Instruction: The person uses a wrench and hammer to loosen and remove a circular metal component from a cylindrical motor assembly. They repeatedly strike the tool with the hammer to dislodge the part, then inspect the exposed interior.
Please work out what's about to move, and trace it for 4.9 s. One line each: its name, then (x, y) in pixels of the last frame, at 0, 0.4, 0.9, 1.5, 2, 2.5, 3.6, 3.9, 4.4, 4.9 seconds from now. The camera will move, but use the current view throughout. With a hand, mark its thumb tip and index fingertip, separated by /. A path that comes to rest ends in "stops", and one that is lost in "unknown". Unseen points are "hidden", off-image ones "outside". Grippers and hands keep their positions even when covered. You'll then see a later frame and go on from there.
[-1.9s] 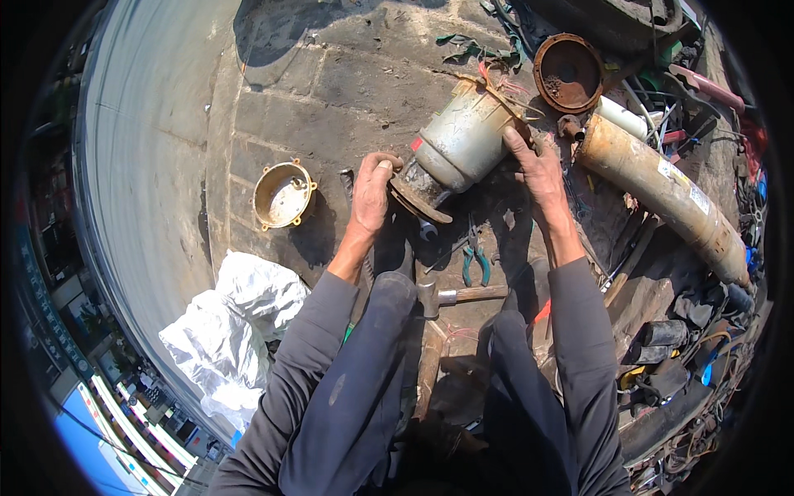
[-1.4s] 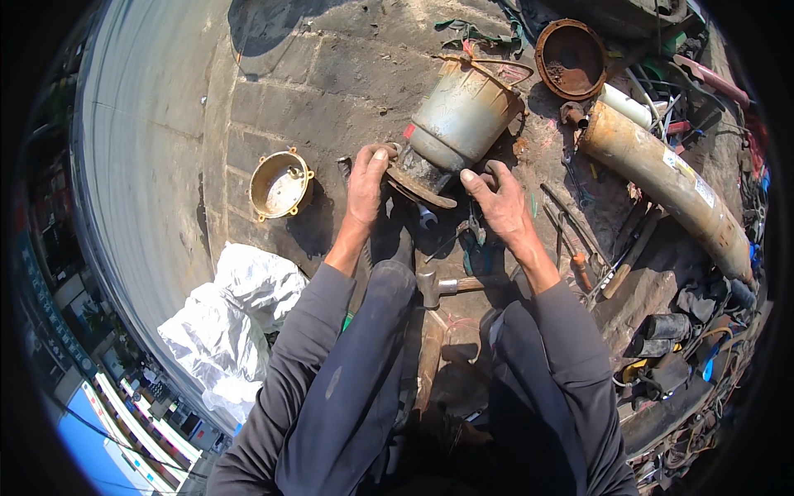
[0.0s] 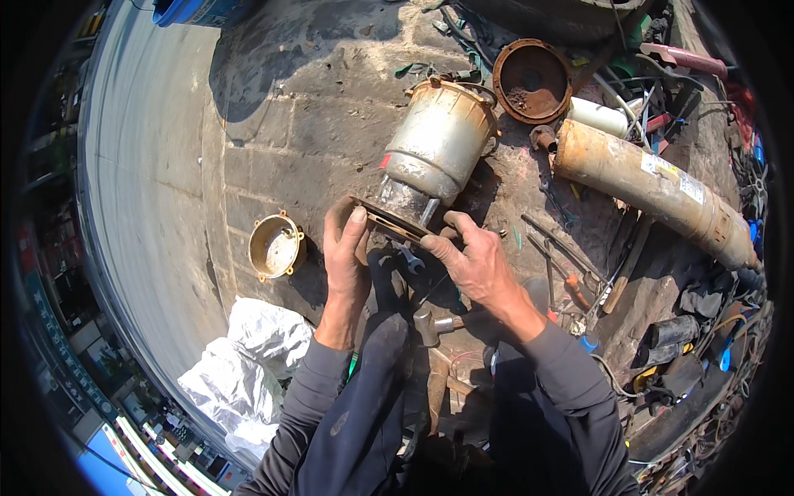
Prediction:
cylindrical motor assembly with rusty impeller: (432, 154) (431, 156) (431, 156) (431, 155) (433, 151) (422, 116) (417, 216) stops
left hand: (352, 212)/(356, 195) (357, 214)/(378, 211) (354, 213)/(379, 210) (353, 211)/(378, 207) (350, 211)/(379, 203) (365, 137)/(364, 129) (367, 220)/(373, 214) (369, 221)/(372, 213) (371, 223)/(373, 212) (365, 226)/(371, 209)
right hand: (425, 243)/(448, 220) (426, 247)/(449, 220) (442, 237)/(452, 218) (445, 234)/(452, 217) (450, 226)/(456, 212) (481, 119)/(481, 136) (475, 216)/(470, 222) (474, 217)/(467, 221) (476, 222)/(466, 219) (470, 222)/(469, 230)

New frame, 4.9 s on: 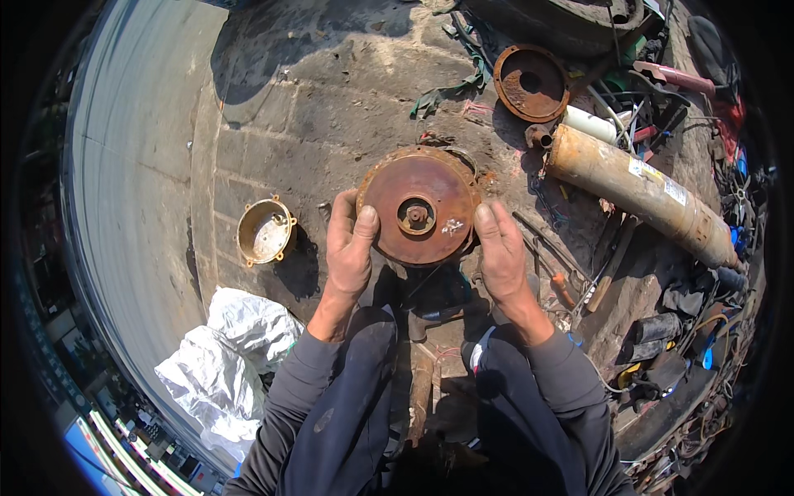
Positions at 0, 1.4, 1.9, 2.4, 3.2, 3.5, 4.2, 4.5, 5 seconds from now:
cylindrical motor assembly with rusty impeller: (419, 203) (420, 202) (420, 204) (420, 203) (420, 202) (410, 205) (401, 209) (394, 216) (390, 220)
left hand: (369, 207)/(373, 194) (367, 202)/(372, 195) (368, 203)/(374, 196) (370, 204)/(374, 195) (372, 204)/(376, 194) (348, 207)/(358, 195) (316, 214)/(337, 201) (306, 220)/(329, 204) (298, 229)/(319, 212)
right hand: (472, 209)/(468, 218) (455, 219)/(457, 203) (450, 222)/(453, 200) (462, 234)/(459, 204) (456, 228)/(456, 209) (435, 237)/(445, 214) (401, 264)/(429, 242) (389, 278)/(416, 253) (376, 286)/(406, 264)

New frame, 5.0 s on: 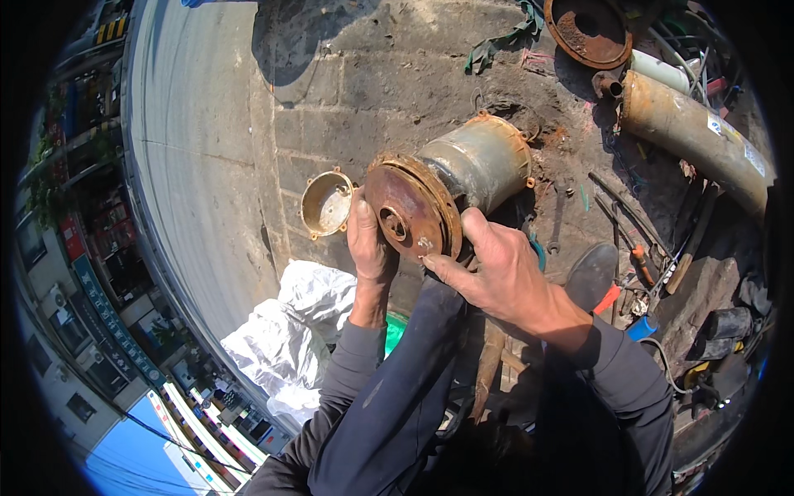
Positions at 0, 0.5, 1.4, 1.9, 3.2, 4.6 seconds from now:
cylindrical motor assembly with rusty impeller: (450, 185) (446, 188) (443, 173) (446, 171) (447, 171) (493, 169)
left hand: (353, 200)/(378, 180) (351, 205)/(375, 183) (377, 213)/(369, 199) (380, 208)/(373, 194) (384, 199)/(369, 205) (470, 171)/(454, 182)
right hand: (434, 258)/(465, 234) (430, 263)/(455, 238) (424, 233)/(454, 208) (427, 235)/(458, 208) (431, 234)/(461, 208) (522, 215)/(530, 180)

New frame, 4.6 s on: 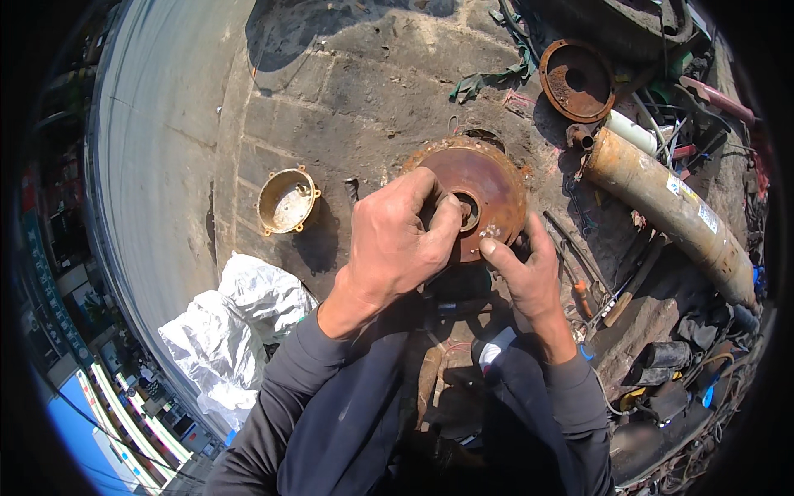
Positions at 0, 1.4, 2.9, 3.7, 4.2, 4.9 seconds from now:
cylindrical motor assembly with rusty impeller: (466, 196) (496, 220) (527, 209) (533, 210) (533, 207) (522, 207)
left hand: (447, 194)/(430, 202) (513, 217)/(510, 196) (543, 176)/(530, 170) (541, 177)/(525, 169) (537, 173)/(523, 168) (505, 164)/(499, 162)
right hand: (486, 242)/(496, 210) (546, 261)/(542, 240) (576, 227)/(561, 216) (573, 230)/(560, 222) (572, 228)/(558, 221) (554, 228)/(545, 220)

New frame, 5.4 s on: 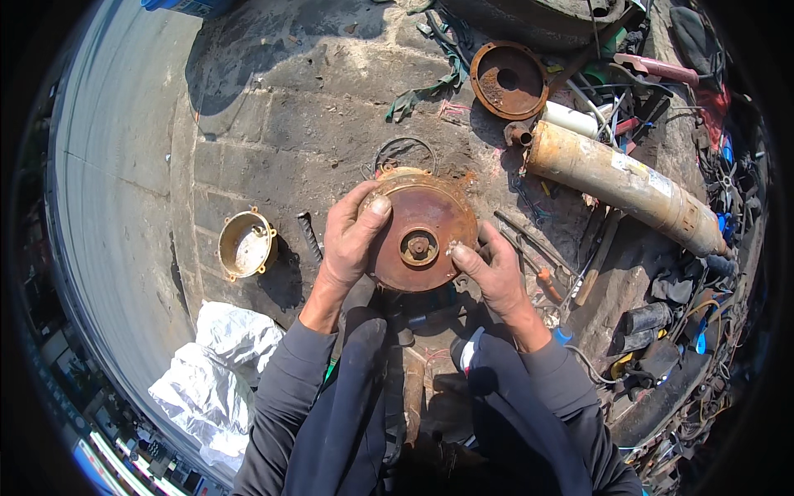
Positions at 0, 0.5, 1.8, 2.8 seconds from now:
cylindrical motor assembly with rusty impeller: (417, 227) (415, 225) (465, 203) (477, 252)
left hand: (383, 200)/(391, 187) (377, 200)/(389, 187) (407, 168)/(417, 166) (308, 205)/(325, 176)
right hand: (455, 246)/(454, 237) (452, 245)/(453, 234) (486, 220)/(488, 205) (505, 453)/(506, 452)

